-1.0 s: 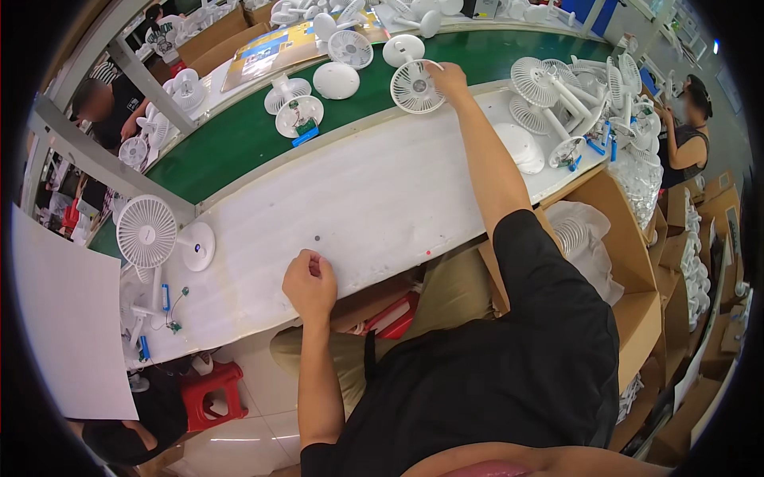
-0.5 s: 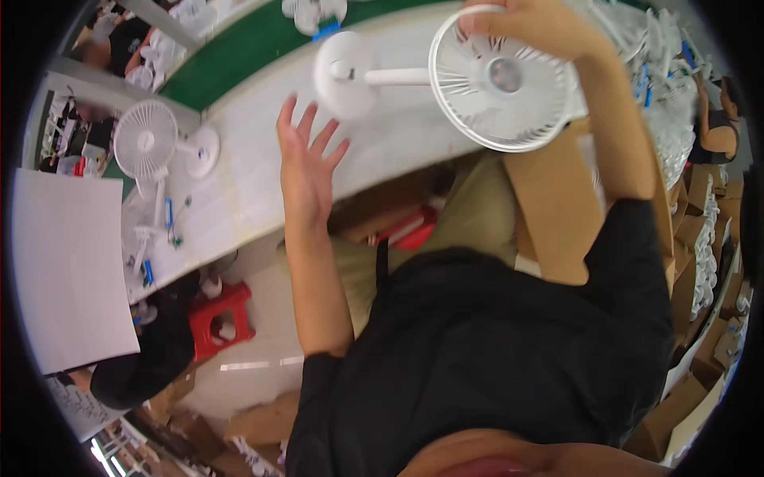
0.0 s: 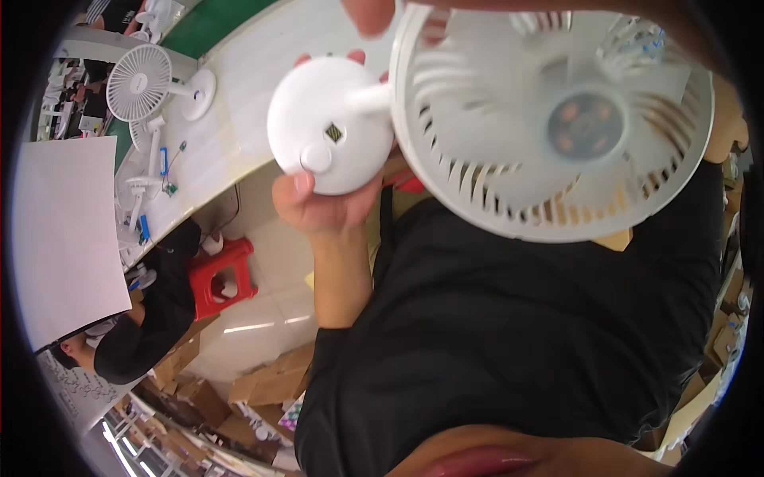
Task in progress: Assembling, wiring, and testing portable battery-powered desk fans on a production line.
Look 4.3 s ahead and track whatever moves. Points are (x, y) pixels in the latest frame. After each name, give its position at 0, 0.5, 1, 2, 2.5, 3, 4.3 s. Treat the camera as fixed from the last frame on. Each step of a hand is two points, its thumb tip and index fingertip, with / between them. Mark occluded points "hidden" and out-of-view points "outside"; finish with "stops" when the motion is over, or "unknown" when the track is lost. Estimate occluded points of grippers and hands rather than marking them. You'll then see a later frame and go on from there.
white desk fan: (477, 119) (486, 227) (480, 128) outside outside outside (312, 86)
round white fan base cover: hidden hidden hidden outside outside (327, 54) hidden
left hand: (307, 176)/(301, 67) (301, 211)/(308, 61) (355, 214)/(300, 44) (290, 90)/(281, 76) (293, 87)/(291, 77) (319, 73)/(299, 58) (298, 160)/(335, 112)
right hand: (471, 149)/(445, 146) (507, 155)/(458, 144) (430, 99)/(415, 95) outside outside outside (330, 72)/(326, 90)

